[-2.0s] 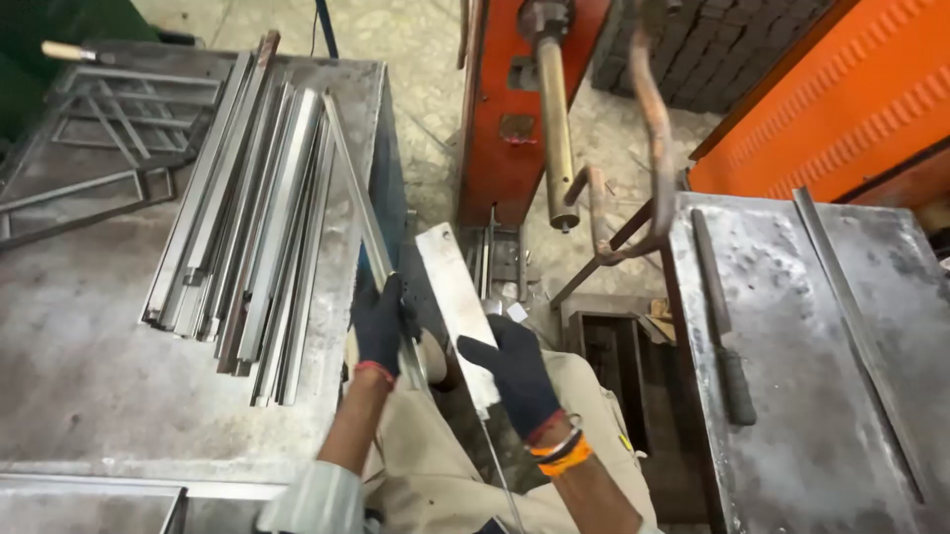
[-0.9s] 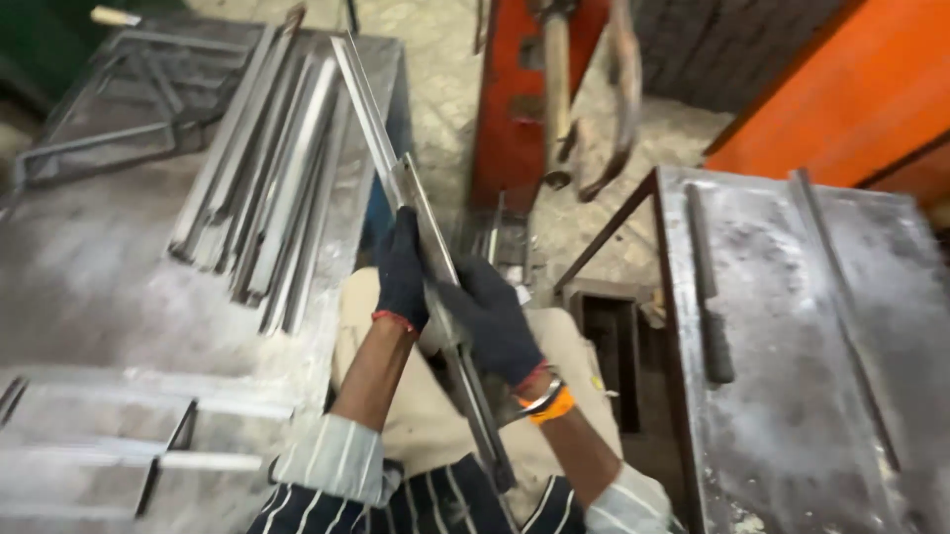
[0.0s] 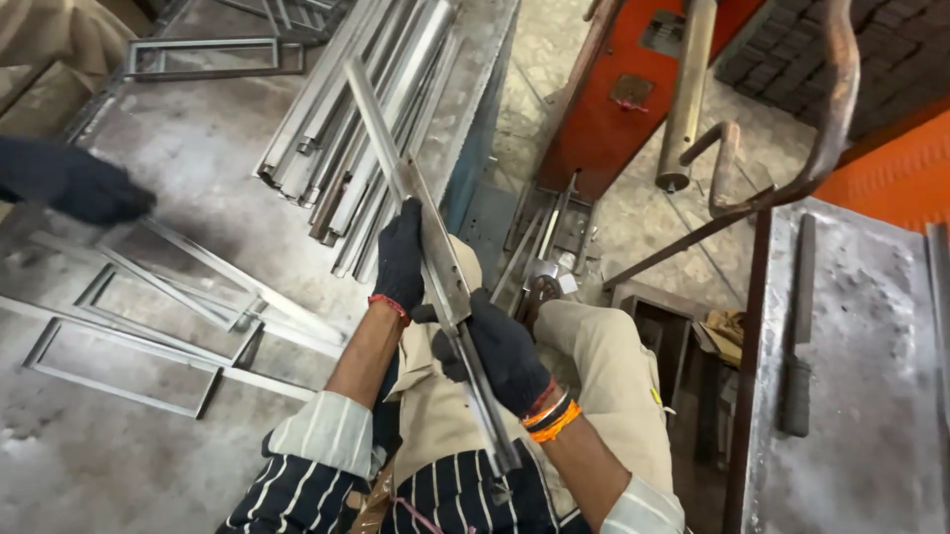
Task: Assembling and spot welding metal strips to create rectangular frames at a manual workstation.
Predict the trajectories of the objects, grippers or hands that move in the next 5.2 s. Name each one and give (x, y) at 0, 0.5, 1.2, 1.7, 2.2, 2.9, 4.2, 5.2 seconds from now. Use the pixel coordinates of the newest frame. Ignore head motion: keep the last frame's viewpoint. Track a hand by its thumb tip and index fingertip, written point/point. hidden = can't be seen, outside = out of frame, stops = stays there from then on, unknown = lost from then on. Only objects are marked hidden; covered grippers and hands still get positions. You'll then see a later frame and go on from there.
flat metal jig plate with rod: (438, 245) (488, 245) (506, 232) (552, 260) (695, 342) (757, 339) (809, 198) (726, 369)
long metal channel strip: (432, 267) (486, 272) (500, 259) (539, 273) (682, 335) (742, 347) (786, 214) (724, 386)
rectangular metal frame with long rail: (208, 282) (219, 271) (325, 189) (508, 231) (708, 319) (810, 322) (904, 169) (766, 391)
left hand: (408, 205)/(425, 235) (295, 261)/(304, 258) (300, 94)/(302, 92) (477, 144)/(478, 118) (632, 272)/(631, 231) (692, 287)/(701, 235) (744, 138)/(747, 140) (678, 345)/(688, 347)
right hand: (479, 294)/(431, 316) (537, 289)/(485, 322) (536, 294)/(493, 315) (563, 344)/(545, 344) (672, 431)/(639, 439) (725, 412)/(682, 422) (788, 244)/(757, 238) (699, 465)/(691, 425)

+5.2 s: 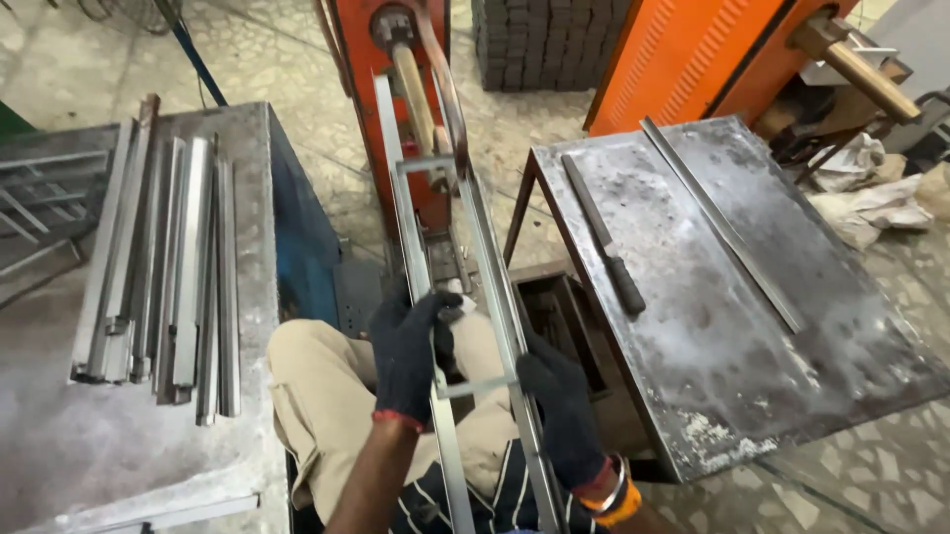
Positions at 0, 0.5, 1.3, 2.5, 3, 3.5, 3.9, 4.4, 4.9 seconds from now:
flat metal jig plate with rod: (505, 285) (445, 255) (244, 373) (345, 306) (343, 320) (344, 208) (322, 272) (271, 330) (301, 320)
long metal channel strip: (497, 297) (440, 263) outside hidden hidden hidden hidden hidden hidden
rectangular metal frame with long rail: (453, 279) (393, 244) outside hidden hidden hidden hidden hidden hidden
long metal channel strip: hidden hidden hidden (211, 284) (281, 277) (333, 220) (318, 290) (284, 358) (318, 346)
left hand: (434, 288)/(445, 285) (379, 258)/(395, 257) outside (230, 391)/(225, 393) (310, 297)/(313, 294) (369, 313)/(380, 313) (307, 250)/(329, 266) (235, 339)/(266, 354) (143, 495)/(143, 478)
right hand: (524, 363)/(514, 340) (444, 295)/(429, 298) (277, 391)/(258, 380) (350, 335)/(342, 315) (348, 339)/(350, 327) (344, 237)/(356, 220) (340, 303)/(344, 284) (340, 338)/(313, 388) (363, 335)/(340, 378)

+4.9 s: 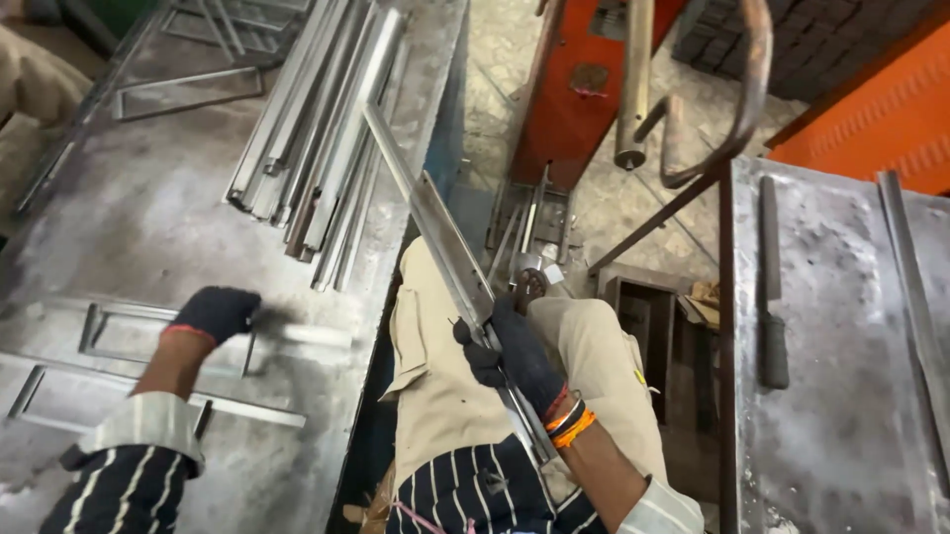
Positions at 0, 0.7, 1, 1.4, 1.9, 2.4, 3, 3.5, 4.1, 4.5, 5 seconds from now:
flat metal jig plate with rod: (453, 252) (519, 238) (549, 242) (628, 269) (715, 288) (714, 283) (743, 168) (735, 223) (674, 348) (593, 222) (377, 366)
long metal channel strip: (457, 285) (536, 254) (582, 268) (676, 296) (787, 315) (796, 307) (779, 178) (759, 254) (747, 391) (634, 288) (208, 386)
rectangular metal frame with long rail: (168, 338) (468, 210) (501, 222) (619, 242) (730, 246) (736, 241) (758, 99) (738, 170) (678, 330) (568, 210) (145, 359)
left hand: (249, 322)/(253, 308) (442, 98)/(453, 70) (462, 115)/(468, 77) (549, 229)/(538, 183) (631, 252)/(629, 183) (636, 252)/(626, 183) (661, 119)/(669, 122) (648, 175)/(655, 181) (602, 333)/(617, 306) (528, 213)/(525, 222) (157, 361)/(151, 357)
right hand: (504, 295)/(464, 325) (537, 324)/(529, 320) (567, 311)/(547, 343) (627, 353)/(584, 373) (708, 364)/(655, 401) (694, 370)/(649, 406) (735, 220)/(690, 243) (709, 289)/(703, 287) (640, 452)/(642, 394) (573, 277)/(565, 289) (400, 384)/(389, 404)

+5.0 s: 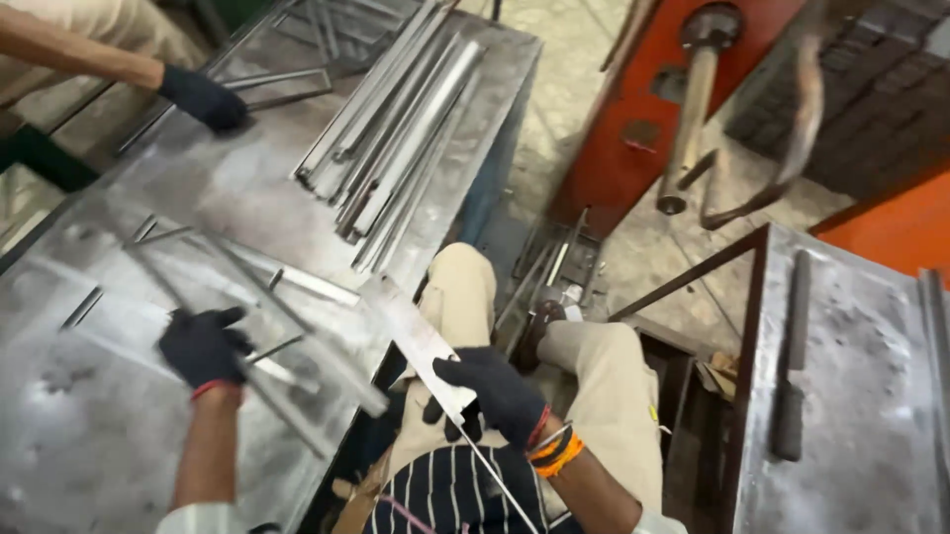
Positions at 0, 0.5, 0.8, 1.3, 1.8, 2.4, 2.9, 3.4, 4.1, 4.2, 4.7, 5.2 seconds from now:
flat metal jig plate with rod: (419, 344) (475, 253) (523, 279) (536, 295) (548, 271) (620, 176) (530, 247) (446, 260) (488, 265) (493, 262) (526, 251) (571, 261)
long metal channel strip: (289, 319) (94, 414) (94, 414) (94, 414) (94, 414) (94, 414) (94, 414) (94, 414) hidden hidden hidden hidden
rectangular metal frame with long rail: (218, 301) (108, 415) (108, 415) (108, 415) (108, 415) (108, 415) (108, 415) (108, 415) (108, 415) hidden hidden hidden
long metal channel strip: hidden hidden (420, 179) (445, 201) (526, 229) (591, 177) (511, 255) (433, 280) (482, 288) (487, 286) (517, 274) (560, 278)
rectangular metal frame with long rail: (208, 264) (208, 264) (208, 264) (208, 264) (208, 264) (208, 264) (208, 264) (208, 264) (210, 282) (216, 276) (414, 208) (512, 240)
left hand: (214, 314)/(209, 310) (187, 354)/(165, 353) (382, 268)/(370, 260) (412, 284)/(411, 281) (512, 234)/(523, 257) (553, 332)/(552, 292) (512, 201)/(524, 199) (405, 212)/(430, 221) (290, 273)/(293, 277) (290, 262)/(298, 255) (448, 99)/(456, 91) (508, 133)/(506, 118)
right hand: (438, 364)/(423, 383) (467, 319)/(467, 267) (519, 306)/(514, 288) (533, 320)/(526, 303) (535, 293)/(550, 272) (592, 209)/(620, 195) (531, 277)/(546, 257) (493, 293)/(445, 331) (532, 313)/(490, 346) (526, 313)/(491, 343) (549, 310)/(500, 334) (574, 341)/(557, 357)

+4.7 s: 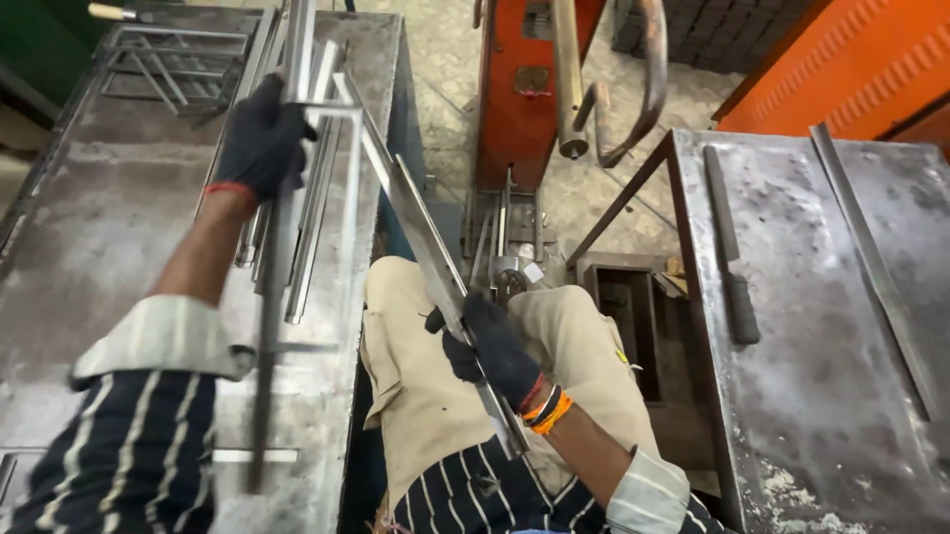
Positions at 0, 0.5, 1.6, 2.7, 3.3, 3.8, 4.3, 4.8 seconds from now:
flat metal jig plate with rod: (432, 242) (481, 236) (656, 226) (662, 128) (659, 148) (622, 300) (624, 296) (594, 231)
long metal channel strip: (430, 267) (476, 256) (638, 239) (644, 150) (645, 166) (614, 305) (616, 301) (589, 237)
rectangular metal frame with long rail: (315, 230) (434, 229) (627, 191) (639, 80) (643, 101) (604, 272) (614, 275) (591, 225)
left hand: (297, 108)/(305, 96) (380, 124)/(374, 109) (571, 214)/(562, 151) (593, 92)/(596, 103) (598, 112)/(602, 118) (558, 274)/(572, 279) (553, 270)/(563, 269) (537, 226)/(547, 234)
right hand: (472, 293)/(434, 333) (509, 313)/(499, 334) (654, 305)/(622, 341) (663, 180)/(635, 196) (660, 202)/(653, 182) (613, 382)/(604, 337) (615, 377)/(619, 327) (581, 298)/(564, 283)

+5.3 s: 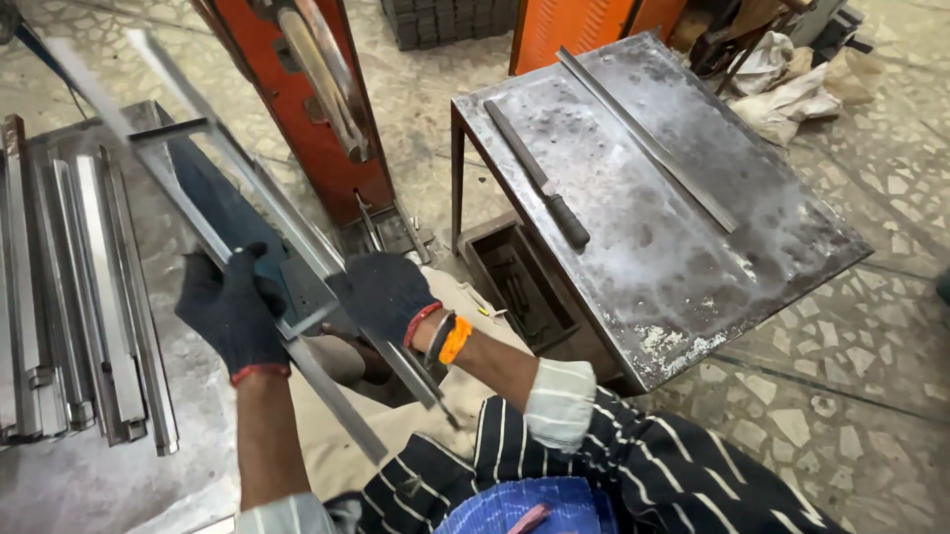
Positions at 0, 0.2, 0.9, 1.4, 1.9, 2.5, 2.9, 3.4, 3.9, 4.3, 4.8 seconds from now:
flat metal jig plate with rod: (316, 252) (337, 301) (331, 329) (320, 349) (299, 362) (318, 347) (322, 349) (318, 334) (268, 253) (269, 190) (272, 261)
long metal channel strip: (289, 230) (230, 253) (214, 352) (144, 455) outside hidden hidden hidden hidden hidden hidden
rectangular metal frame with long rail: (237, 234) (179, 262) (160, 355) (69, 488) outside outside outside outside hidden hidden hidden
long metal channel strip: hidden hidden hidden hidden hidden hidden (125, 305) (183, 326) (215, 218) (259, 191) (269, 279)
left hand: (248, 250)/(245, 243) (195, 271)/(190, 277) (154, 372)/(141, 368) (91, 505)/(65, 515) outside (152, 425)/(137, 425) (175, 410)/(159, 411) (205, 382)/(236, 373) (247, 269)/(284, 286) (338, 328)/(331, 313) (242, 242)/(263, 237)
right hand: (331, 283)/(355, 288) (363, 336)/(389, 331) (331, 348)/(318, 345) (321, 364)/(309, 359) (300, 375)/(294, 371) (316, 360)/(314, 357) (321, 360)/(316, 360) (315, 343)/(314, 344) (282, 282)/(302, 268) (272, 220)/(284, 200) (280, 289)/(291, 266)

